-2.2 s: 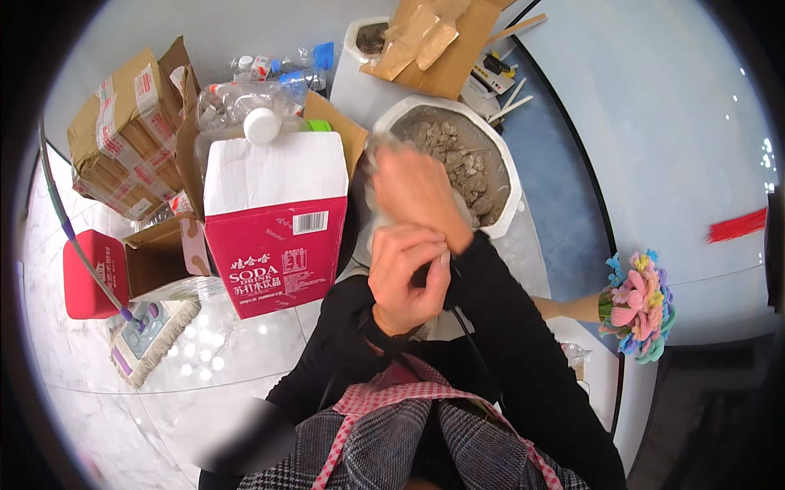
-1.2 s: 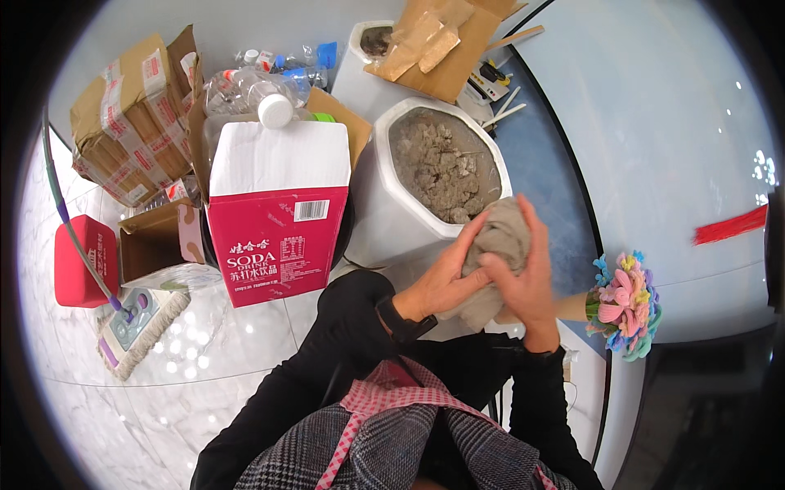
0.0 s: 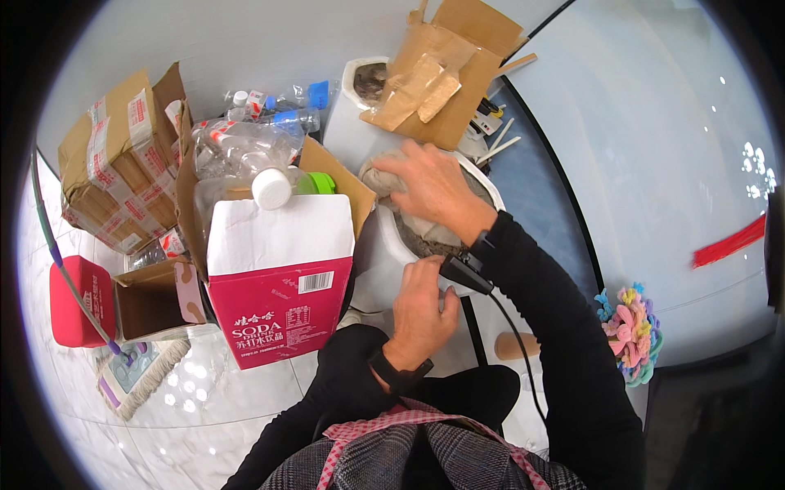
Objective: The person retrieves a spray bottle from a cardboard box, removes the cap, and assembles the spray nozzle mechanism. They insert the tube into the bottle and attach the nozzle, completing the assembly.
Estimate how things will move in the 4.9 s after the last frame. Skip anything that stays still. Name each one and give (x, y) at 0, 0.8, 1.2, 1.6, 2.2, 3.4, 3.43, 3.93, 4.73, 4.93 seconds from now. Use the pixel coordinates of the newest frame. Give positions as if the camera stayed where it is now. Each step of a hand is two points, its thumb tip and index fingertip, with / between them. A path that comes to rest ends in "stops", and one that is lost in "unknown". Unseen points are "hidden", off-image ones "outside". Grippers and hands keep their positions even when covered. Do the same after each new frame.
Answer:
grey-beige cloth: (402, 202) (433, 158) (494, 176) (421, 151) (482, 174) (482, 351) (482, 351) (471, 334) (466, 339) (468, 340)
teal and orange cleaner bottle: hidden hidden hidden hidden hidden (508, 271) (508, 271) (481, 260) (539, 274) (544, 279)
white bottle cap: hidden hidden hidden hidden hidden (523, 256) (523, 256) (502, 247) (585, 288) (591, 295)
left hand: (448, 292)/(444, 259) (452, 295)/(453, 273) (457, 297)/(460, 276) (454, 296)/(457, 275) (451, 294)/(454, 276) (494, 348)/(490, 332) (493, 343)/(489, 330) (479, 317)/(474, 313) (476, 312)/(471, 311) (477, 311)/(473, 311)
right hand: (397, 195)/(379, 167) (430, 166)/(420, 154) (497, 163)/(490, 140) (418, 152)/(407, 125) (486, 173)/(473, 154) (512, 350)/(507, 335) (513, 346)/(506, 334) (479, 253)/(498, 243) (564, 276)/(555, 266) (570, 282)/(560, 271)

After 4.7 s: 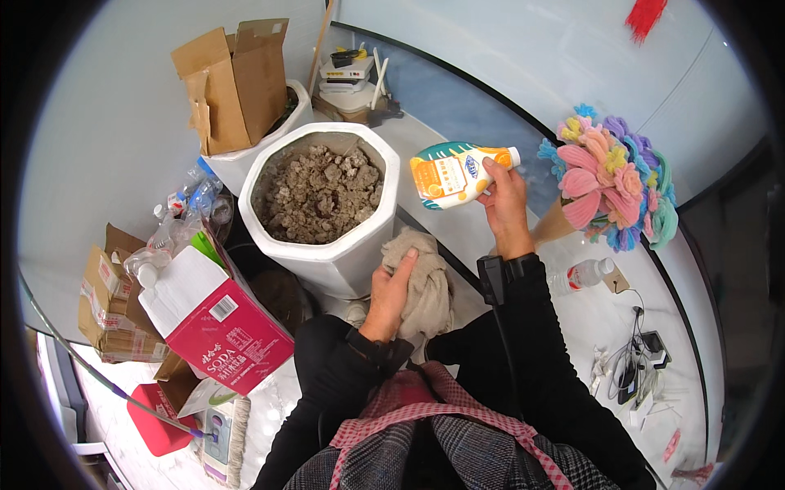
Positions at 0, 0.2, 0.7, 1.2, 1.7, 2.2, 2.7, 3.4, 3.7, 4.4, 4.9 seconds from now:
grey-beige cloth: (421, 284) (424, 284) (455, 254) (481, 234) stops
teal and orange cleaner bottle: (459, 174) (463, 177) (485, 173) (490, 183) (453, 198) (468, 177) (451, 174) (429, 199) (432, 202) stops
open brown cardboard box: (235, 88) (235, 88) (235, 88) (235, 88) (235, 88) (235, 88) (235, 88) (237, 90) (222, 92) (221, 94) (257, 74)
white bottle cap: (513, 157) (522, 160) (541, 165) (544, 163) (481, 144) (500, 127) (463, 145) (437, 182) (441, 186) hidden hidden
left hand: (412, 252)/(418, 252) (413, 250)/(421, 250) (447, 227)/(448, 225) (429, 209)/(452, 216) (445, 224)/(437, 207) (426, 221)/(412, 195) (207, 43)/(204, 4) (199, 75)/(195, 72) (202, 88)/(201, 84) (207, 161)/(206, 154) (231, 164)/(229, 158)
right hand: (489, 158)/(482, 152) (497, 161)/(487, 154) (512, 161)/(508, 157) (516, 167)/(512, 161) (474, 183)/(466, 163) (468, 173)/(476, 157) (436, 178)/(459, 165) (419, 209)/(438, 184) (425, 215)/(441, 183) (337, 140)/(321, 105) (288, 88)/(279, 90)

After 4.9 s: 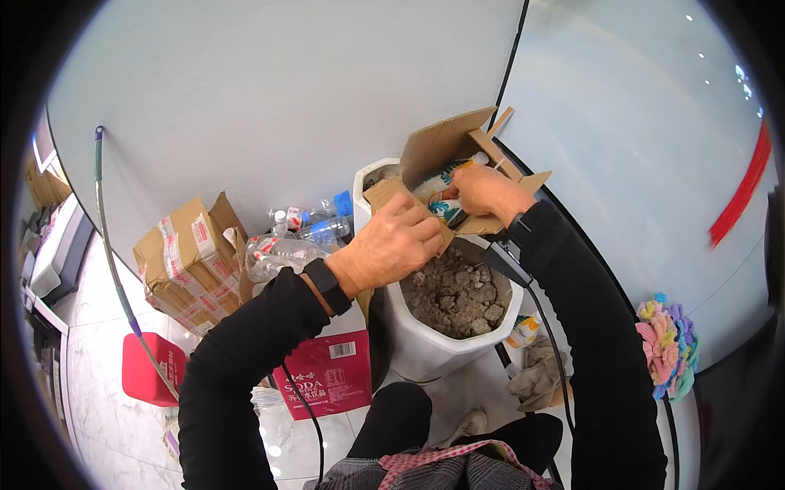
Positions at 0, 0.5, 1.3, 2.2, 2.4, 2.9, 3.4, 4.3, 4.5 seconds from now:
teal and orange cleaner bottle: (524, 332) (524, 332) (524, 332) (524, 332) (524, 332) (519, 329) (518, 328) (522, 386) (522, 397)
open brown cardboard box: (454, 178) (427, 183) (410, 164) (398, 170) stops
white spray nozzle with tube: hidden (451, 108) (542, 242) (515, 293) (530, 340) (530, 381) (505, 387) (475, 435) (477, 443)
white bottle cap: hidden (537, 316) (537, 316) (537, 316) (537, 316) (535, 314) (534, 314) (571, 373) (570, 377)
left hand: (422, 249)/(424, 244) (387, 205)/(390, 200) (367, 136)/(370, 112) (507, 304)/(512, 276) (515, 345)/(530, 320) (523, 362)/(532, 360) (522, 365)/(519, 372) (502, 405)/(506, 384) (504, 416)/(508, 393)
right hand: (464, 198)/(454, 194) (535, 101)/(540, 106) (573, 306)/(571, 305) (556, 317)/(558, 314) (524, 320)/(537, 311) (522, 316)/(533, 311) (521, 315)/(531, 310) (572, 356)/(567, 367) (567, 365)/(569, 381)

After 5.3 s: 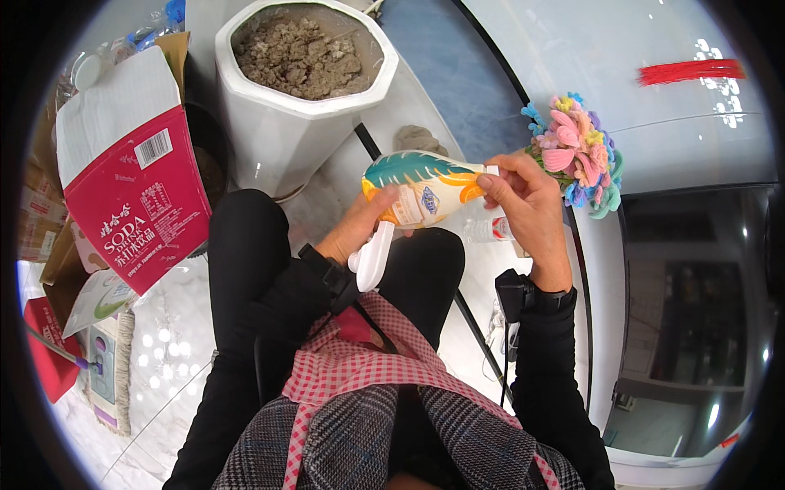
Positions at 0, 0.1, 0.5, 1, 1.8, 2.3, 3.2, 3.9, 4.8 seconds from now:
teal and orange cleaner bottle: (423, 189) (420, 185) (418, 181) (418, 181) (390, 165) (382, 175) (401, 194) (408, 198) (398, 203)
white spray nozzle with tube: (372, 256) (371, 254) (369, 251) (369, 250) (359, 242) (349, 246) (359, 258) stops
white bottle cap: (492, 174) (492, 171) (488, 164) (491, 165) (470, 250) hidden hidden hidden hidden
left hand: (389, 172)/(414, 184) (387, 171)/(414, 181) (385, 173)/(408, 177) (386, 172)/(407, 175) (361, 166)/(391, 170) (351, 173)/(384, 177) (375, 191)/(397, 189) (377, 191)/(403, 188) (375, 193)/(398, 193)
right hand: (478, 183)/(486, 171) (480, 187)/(488, 160) (484, 182)/(483, 155) (489, 177)/(484, 160) (460, 252)/(467, 243) (457, 247)/(465, 243) (478, 195)/(480, 184) (480, 207)/(479, 183) (477, 218)/(481, 201)

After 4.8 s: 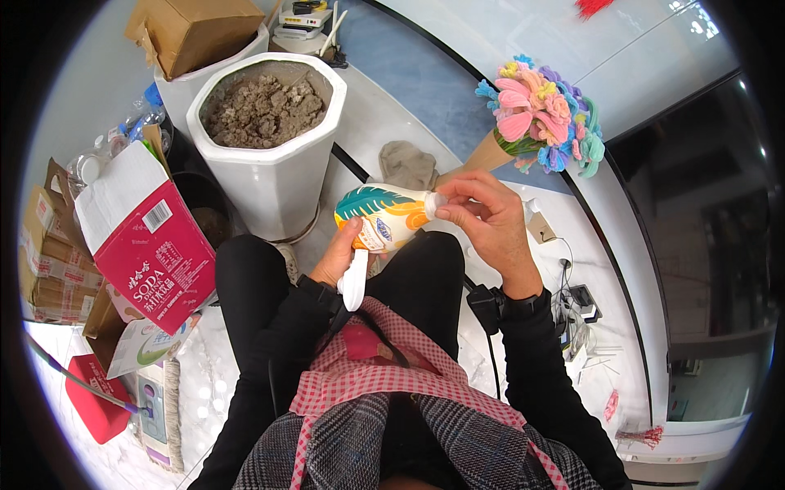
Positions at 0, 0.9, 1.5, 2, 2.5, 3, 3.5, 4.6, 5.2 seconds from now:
teal and orange cleaner bottle: (383, 217) (417, 227) (400, 219) (404, 224) (408, 230) (409, 235) (409, 235) (400, 229) (358, 204)
white spray nozzle with tube: (353, 281) (363, 294) (365, 288) (366, 290) (368, 293) (367, 294) (367, 293) (365, 291) (345, 280)
small round white seal: hidden hidden hidden hidden hidden (455, 222) (455, 223) (474, 222) hidden
left hand: (354, 213)/(380, 208) (403, 266)/(410, 211) (406, 261)/(384, 192) (407, 263)/(384, 197) (408, 268)/(388, 204) (408, 270)/(391, 205) (407, 272)/(391, 206) (399, 268)/(387, 206) (364, 240)/(354, 199)
right hand: (442, 211)/(442, 193) (456, 206)/(446, 180) (443, 200)/(442, 188) (453, 207)/(450, 198) (456, 220)/(458, 216) (458, 221)/(457, 214) (457, 224)/(461, 220) (478, 221)/(478, 221) (478, 276)/(477, 274)

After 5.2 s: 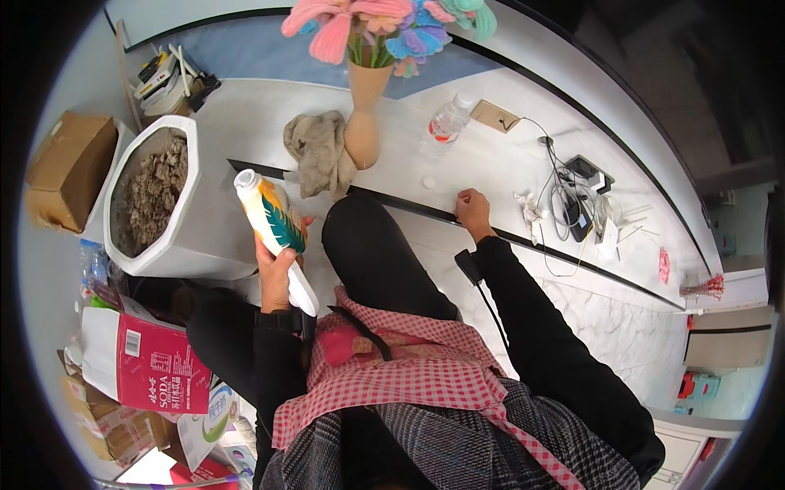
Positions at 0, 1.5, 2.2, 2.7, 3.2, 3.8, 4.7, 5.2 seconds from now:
teal and orange cleaner bottle: (272, 214) (244, 216) (307, 235) (300, 254) (287, 258) (300, 263) (295, 262) (275, 276)
white spray nozzle with tube: (302, 290) (400, 185) (373, 183) (307, 224) (304, 221) (321, 225) (345, 164) (289, 191)
left hand: (293, 247)/(272, 209) (264, 248)/(256, 202) (326, 283)/(295, 204) (333, 278)/(301, 220) (320, 270)/(256, 223) (322, 275)/(268, 237) (323, 270)/(276, 230) (264, 295)/(245, 255)
right hand: (458, 198)/(457, 196) (405, 180)/(382, 165) (362, 188)/(347, 165) (294, 243)/(287, 213) (298, 243)/(283, 216) (319, 248)/(300, 219) (362, 139)/(322, 148) (290, 198)/(275, 177)

